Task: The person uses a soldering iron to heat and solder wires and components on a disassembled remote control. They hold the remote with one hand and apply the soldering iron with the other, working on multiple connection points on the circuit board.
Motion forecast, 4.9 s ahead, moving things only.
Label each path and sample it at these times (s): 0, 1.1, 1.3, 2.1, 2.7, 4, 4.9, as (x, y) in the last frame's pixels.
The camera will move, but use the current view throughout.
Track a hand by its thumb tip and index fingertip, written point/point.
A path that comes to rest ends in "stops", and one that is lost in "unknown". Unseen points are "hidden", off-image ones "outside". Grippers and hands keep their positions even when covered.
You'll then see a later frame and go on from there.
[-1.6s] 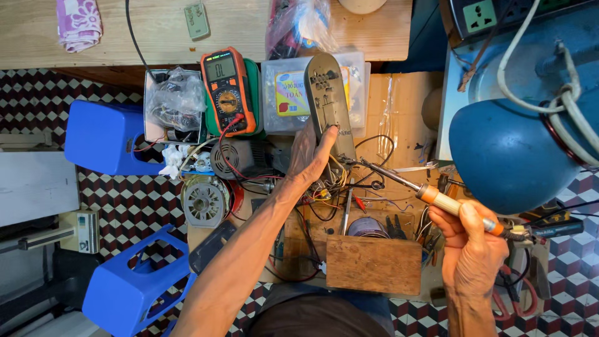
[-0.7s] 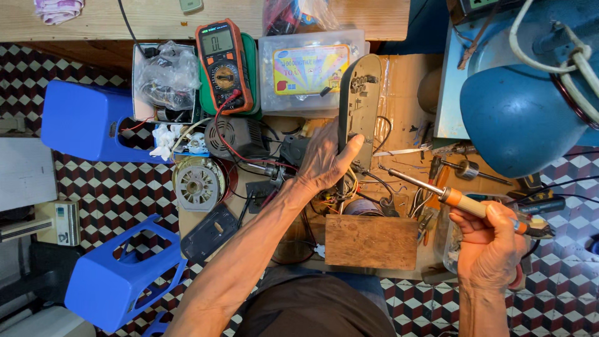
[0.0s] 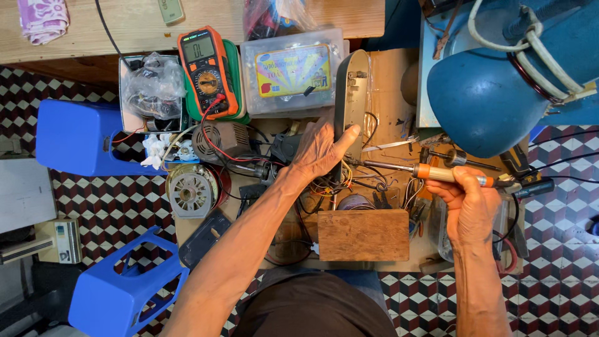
grey oblong remote casing with wires: (353, 109) (343, 108) (343, 108) (343, 113) stops
orange-handled soldering iron: (432, 173) (416, 160) (416, 162) (412, 171) (418, 172) (414, 174) (410, 174)
left hand: (357, 128)/(350, 117) (349, 131)/(342, 123) stops
right hand: (461, 170)/(457, 169) (441, 152)/(435, 153) (441, 154)/(435, 155) (437, 163)/(430, 164) (444, 167)/(440, 167) (439, 167)/(435, 168) (435, 166)/(430, 166)

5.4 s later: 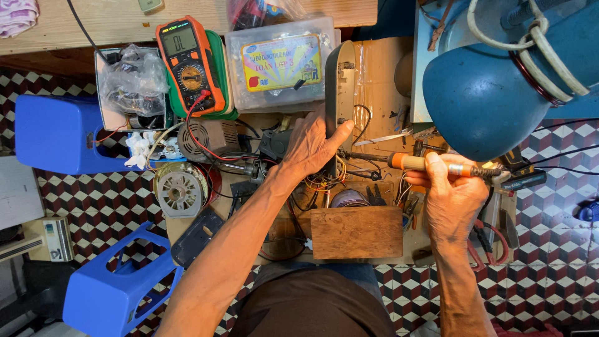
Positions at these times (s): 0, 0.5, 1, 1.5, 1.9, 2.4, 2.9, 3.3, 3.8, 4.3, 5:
orange-handled soldering iron: (409, 162) (412, 158) (417, 155) (419, 155) (404, 157) (408, 157) (419, 154) (418, 152) (417, 150) (418, 152) (413, 153)
right hand: (434, 155)/(429, 155) (438, 147)/(426, 152) (445, 138)/(436, 144) (445, 138)/(439, 140) (427, 147)/(421, 151) (435, 144)/(425, 151) (448, 138)/(441, 141) (444, 135)/(440, 136) (444, 132)/(444, 129) (444, 135)/(441, 134) (439, 139)/(436, 138)

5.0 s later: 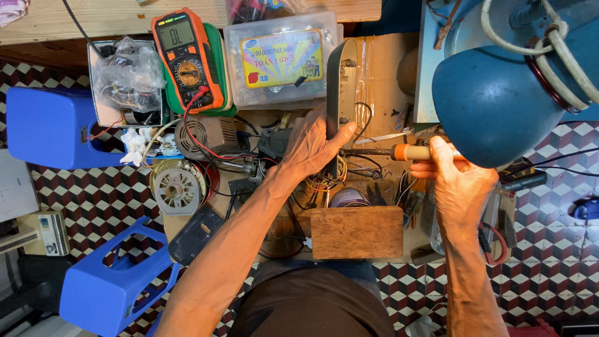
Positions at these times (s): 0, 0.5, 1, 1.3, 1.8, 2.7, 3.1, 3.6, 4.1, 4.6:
orange-handled soldering iron: (412, 153) (411, 155) (397, 167) (397, 165) (401, 164) (404, 163) (408, 159) (405, 159) (407, 159) (415, 160)
right hand: (438, 139)/(435, 138) (437, 145)/(430, 146) (414, 164)/(420, 164) (416, 165)/(421, 165) (423, 161)/(424, 162) (429, 155)/(426, 158) (435, 149)/(424, 154) (433, 147)/(423, 157) (435, 145)/(426, 155) (446, 148)/(437, 151)

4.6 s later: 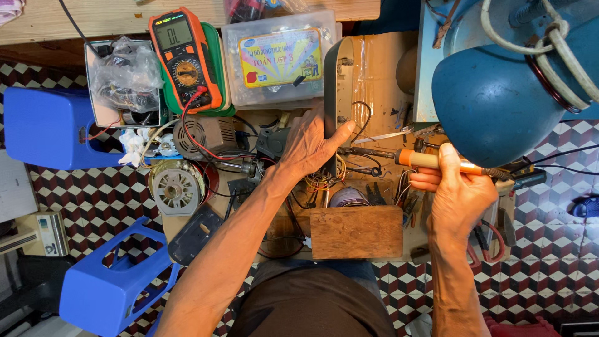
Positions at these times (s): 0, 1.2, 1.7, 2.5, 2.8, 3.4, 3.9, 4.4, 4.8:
grey oblong remote casing with wires: (340, 98) (339, 98) (341, 99) (349, 102) stops
orange-handled soldering iron: (416, 159) (414, 148) (418, 144) (418, 144) (427, 143) (421, 145) (426, 143) stops
left hand: (352, 127)/(340, 109) (353, 128)/(341, 108) (355, 128)/(339, 120) (362, 132)/(347, 115) (362, 132)/(349, 116) stops
right hand: (447, 147)/(438, 150) (440, 131)/(444, 126) (440, 130)/(440, 128) (439, 129)/(440, 125) (450, 129)/(449, 125) (443, 132)/(445, 126) (451, 130)/(450, 124) stops

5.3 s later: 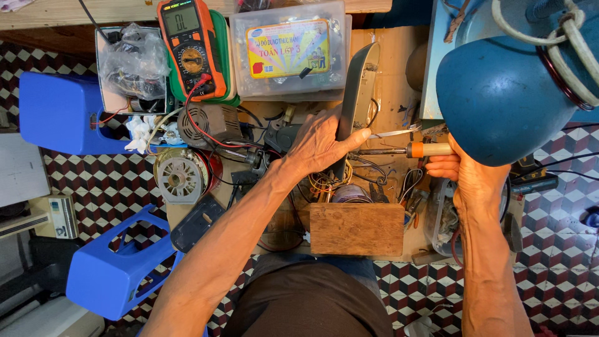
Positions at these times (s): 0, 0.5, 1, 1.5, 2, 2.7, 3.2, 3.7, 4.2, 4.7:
orange-handled soldering iron: (429, 150) (426, 151) (427, 153) (430, 152) (427, 155) (424, 157) (426, 166) (425, 164) (426, 165) (428, 160)
right hand: (452, 133)/(452, 134) (449, 136)/(448, 138) (456, 137)/(451, 144) (464, 138)/(455, 143) (454, 141)/(450, 144) (450, 147)/(447, 143) (456, 158)/(448, 158) (455, 154)/(448, 156) (456, 152)/(449, 153) (456, 147)/(453, 145)

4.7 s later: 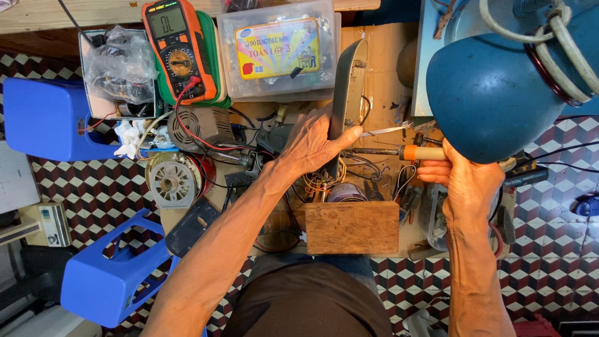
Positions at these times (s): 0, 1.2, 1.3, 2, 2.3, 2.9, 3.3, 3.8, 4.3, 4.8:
grey oblong remote casing with wires: (348, 98) (343, 101) (342, 101) (336, 97) (332, 96) (333, 95) (334, 93) (337, 93) (343, 97) (344, 96)
orange-handled soldering iron: (421, 154) (413, 153) (413, 153) (406, 149) (402, 148) (401, 146) (409, 151) (407, 154) (408, 162) (404, 167)
left hand: (360, 131)/(348, 118) (353, 133)/(344, 114) (353, 133)/(343, 114) (346, 129)/(335, 114) (343, 126)/(332, 111) (346, 126)/(331, 115) (347, 123)/(332, 114) (349, 125)/(338, 113) (353, 129)/(341, 116) (356, 127)/(343, 114)
right hand: (449, 140)/(446, 138) (439, 150)/(435, 139) (438, 150)/(435, 140) (432, 151)/(434, 127) (427, 151)/(429, 129) (422, 152)/(428, 123) (439, 157)/(436, 144) (434, 157)/(432, 142) (433, 166)/(431, 155) (426, 175)/(426, 164)

